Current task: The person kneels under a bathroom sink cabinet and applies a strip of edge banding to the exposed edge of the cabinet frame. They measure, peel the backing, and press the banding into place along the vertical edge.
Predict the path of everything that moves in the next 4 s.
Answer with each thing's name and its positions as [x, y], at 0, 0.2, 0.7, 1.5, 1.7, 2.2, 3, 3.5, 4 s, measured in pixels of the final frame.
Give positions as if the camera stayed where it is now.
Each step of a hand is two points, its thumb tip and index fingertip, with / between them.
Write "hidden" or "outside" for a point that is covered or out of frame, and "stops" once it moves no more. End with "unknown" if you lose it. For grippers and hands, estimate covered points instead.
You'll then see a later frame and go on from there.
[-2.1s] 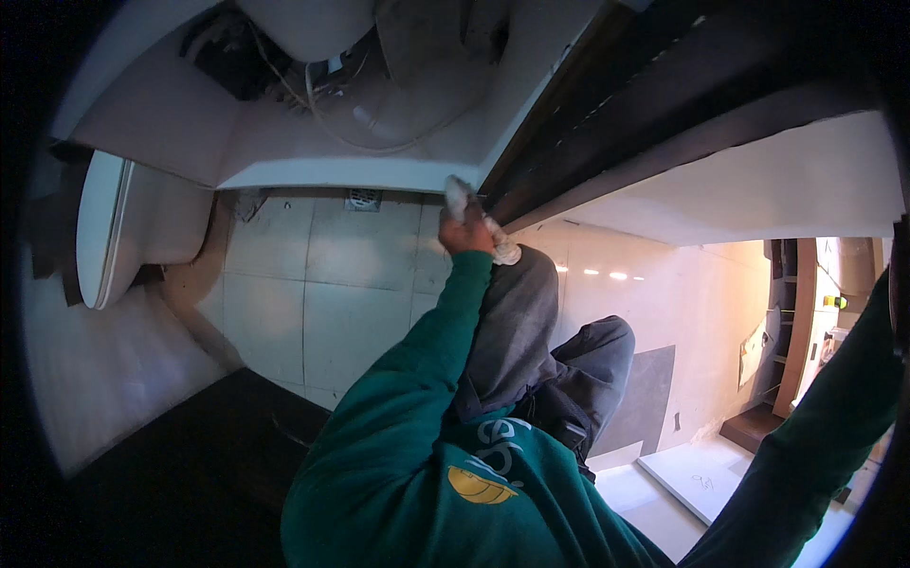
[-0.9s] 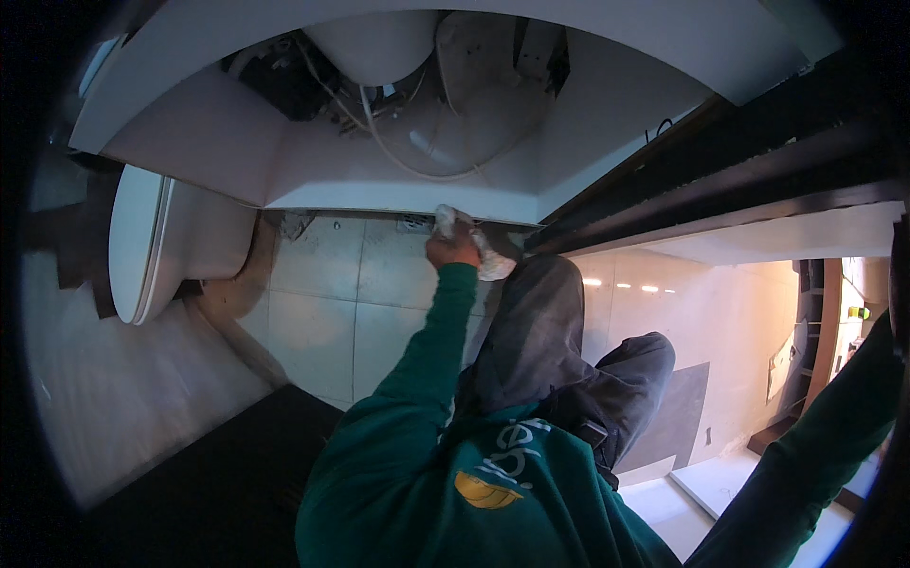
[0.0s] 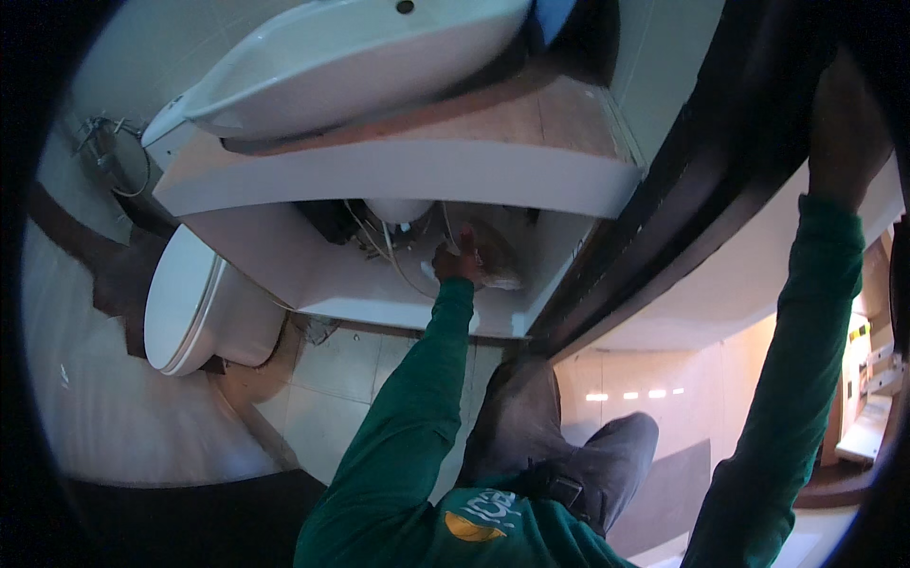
left hand: [471, 241]/[456, 242] [498, 268]/[494, 265] [618, 302]/[571, 236] [479, 413]/[484, 391] [572, 473]/[592, 439] unknown

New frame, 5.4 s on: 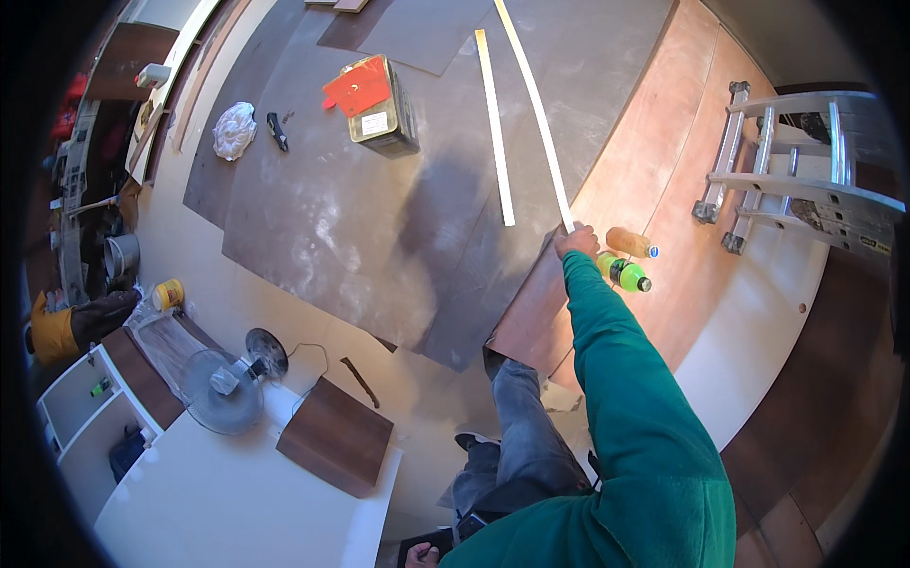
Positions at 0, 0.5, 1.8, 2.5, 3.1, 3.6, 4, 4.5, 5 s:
longer cream edge banding strip: [540, 114] [538, 112] [542, 147] [542, 129] [545, 139] [529, 145] [344, 321] [380, 567] outside
left hand: [430, 547]/[425, 545] [427, 540]/[422, 535] [449, 528]/[440, 524] [439, 530]/[431, 527] [439, 533]/[435, 530] [440, 511]/[441, 508] [437, 523]/[440, 517] outside/[393, 567] outside
right hand: [561, 232]/[577, 228] [565, 233]/[572, 228] [555, 284]/[569, 282] [502, 212]/[534, 220] [549, 262]/[567, 261] [542, 248]/[534, 251] [387, 449]/[378, 438] outside outside

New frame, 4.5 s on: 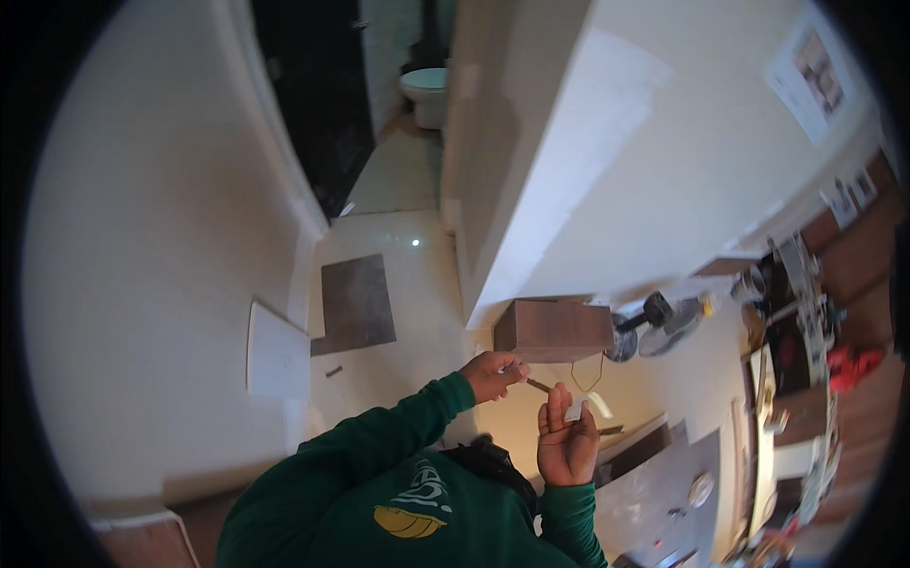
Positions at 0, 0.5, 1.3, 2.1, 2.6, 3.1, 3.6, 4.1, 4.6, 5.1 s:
longer cream edge banding strip: [557, 396] [422, 329] [324, 197] [374, 114] [406, 72] [428, 42] [468, 25] [499, 33] [503, 52] [499, 41]
left hand: [525, 367]/[524, 372] [404, 291]/[429, 305] [339, 198]/[346, 203] [390, 119]/[400, 131] [412, 77]/[420, 82] [431, 48]/[436, 53] [464, 27]/[470, 33] [460, 46]/[463, 55] [395, 97]/[389, 104] [421, 82]/[417, 86]
right hand: [588, 405]/[570, 394] [485, 388]/[476, 401] [434, 271]/[431, 266] [410, 179]/[415, 178] [418, 96]/[424, 101] [423, 69]/[432, 68] [463, 35]/[469, 35] [500, 45]/[506, 44] [508, 73]/[514, 73] [477, 56]/[483, 55]

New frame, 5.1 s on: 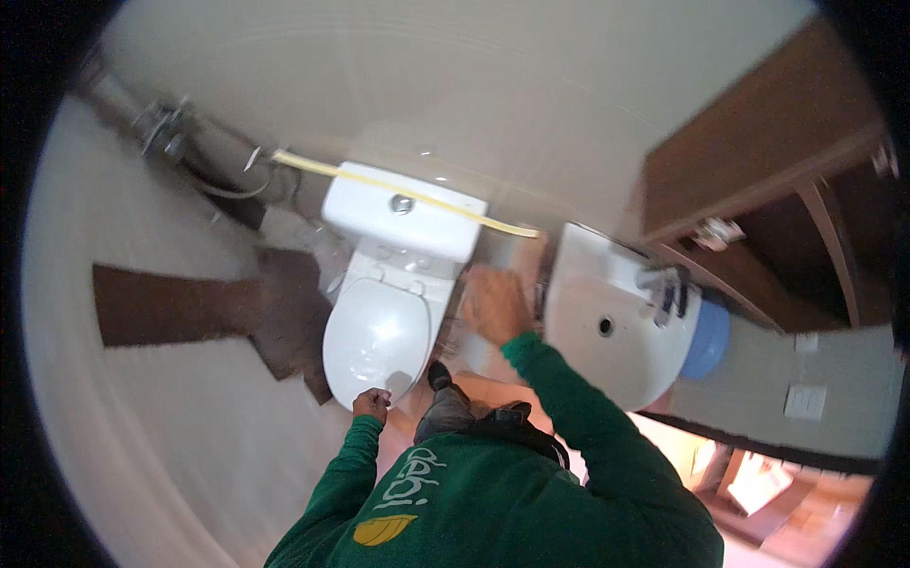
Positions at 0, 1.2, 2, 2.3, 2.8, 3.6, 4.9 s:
left hand: [387, 394]/[385, 397] [566, 408]/[560, 397] [691, 413]/[689, 411] [684, 410]/[683, 408] [748, 380]/[748, 376] [757, 407]/[753, 407] [759, 434]/[752, 431]
right hand: [473, 300]/[472, 279] [647, 500]/[635, 501] [649, 511]/[641, 514] [732, 476]/[724, 480] [760, 426]/[756, 428] [762, 387]/[759, 395] [776, 416]/[772, 417]

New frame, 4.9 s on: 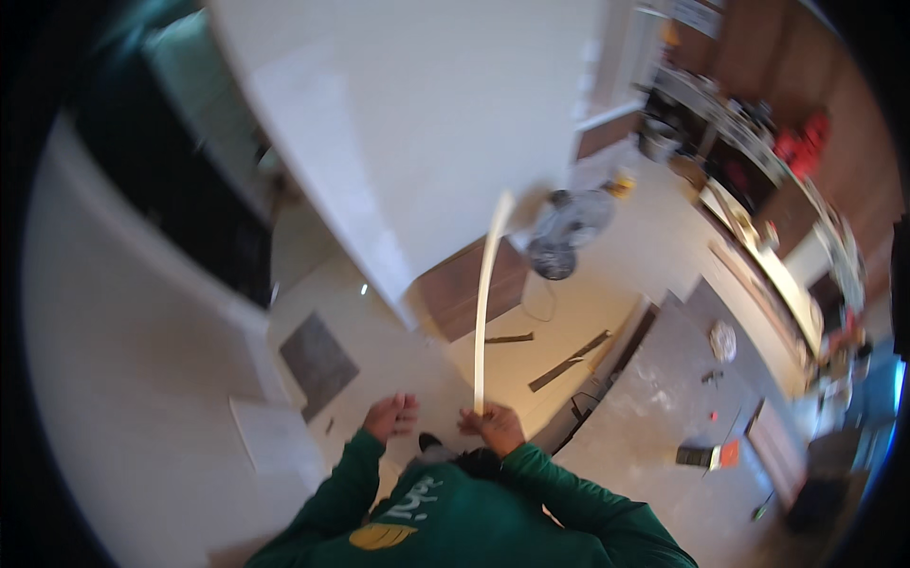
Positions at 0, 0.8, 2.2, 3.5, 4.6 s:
shorter cream edge banding strip: [483, 295] [234, 323] [159, 175] [234, 118] [231, 135]
left hand: [393, 396]/[408, 402] [206, 320]/[219, 309] [179, 191]/[177, 193] [235, 132]/[233, 128] [237, 148]/[234, 144]
right hand: [460, 412]/[463, 419] [351, 330]/[357, 319] [245, 196]/[253, 188] [227, 106]/[232, 102] [271, 156]/[274, 160]

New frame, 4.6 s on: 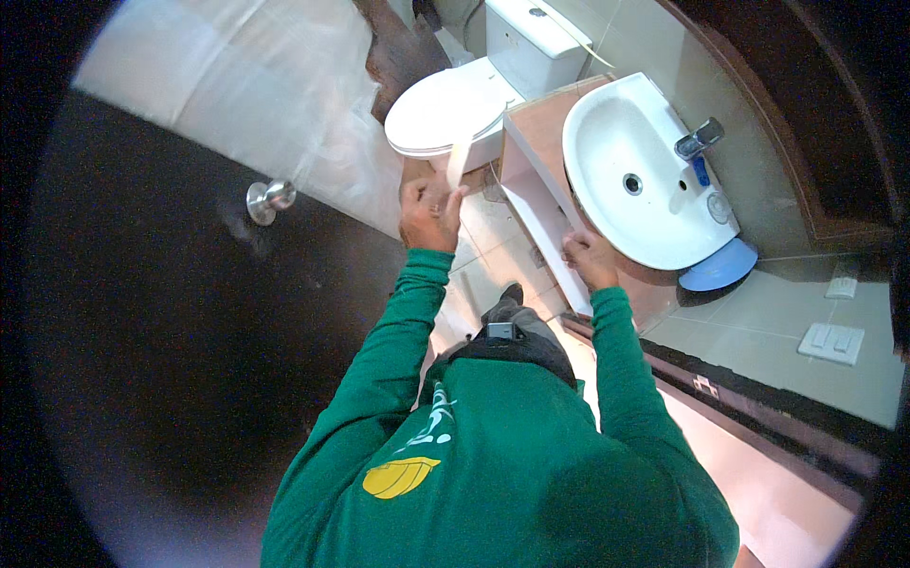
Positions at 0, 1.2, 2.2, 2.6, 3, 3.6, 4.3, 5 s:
shorter cream edge banding strip: [455, 166] [459, 113] [477, 154] [461, 146] [445, 147] [460, 131] [482, 151] [471, 140]
left hand: [461, 195]/[442, 177] [467, 123]/[455, 110] [485, 159]/[471, 149] [471, 150]/[459, 140] [458, 137]/[442, 125] [469, 128]/[462, 117] [485, 143]/[477, 131] [479, 140]/[465, 131]
right hand: [561, 241]/[559, 245] [475, 300]/[478, 302] [647, 364]/[657, 395] [648, 344]/[666, 371] [633, 327]/[660, 358] [632, 328]/[655, 357] [641, 339]/[658, 360] [644, 337]/[664, 366]

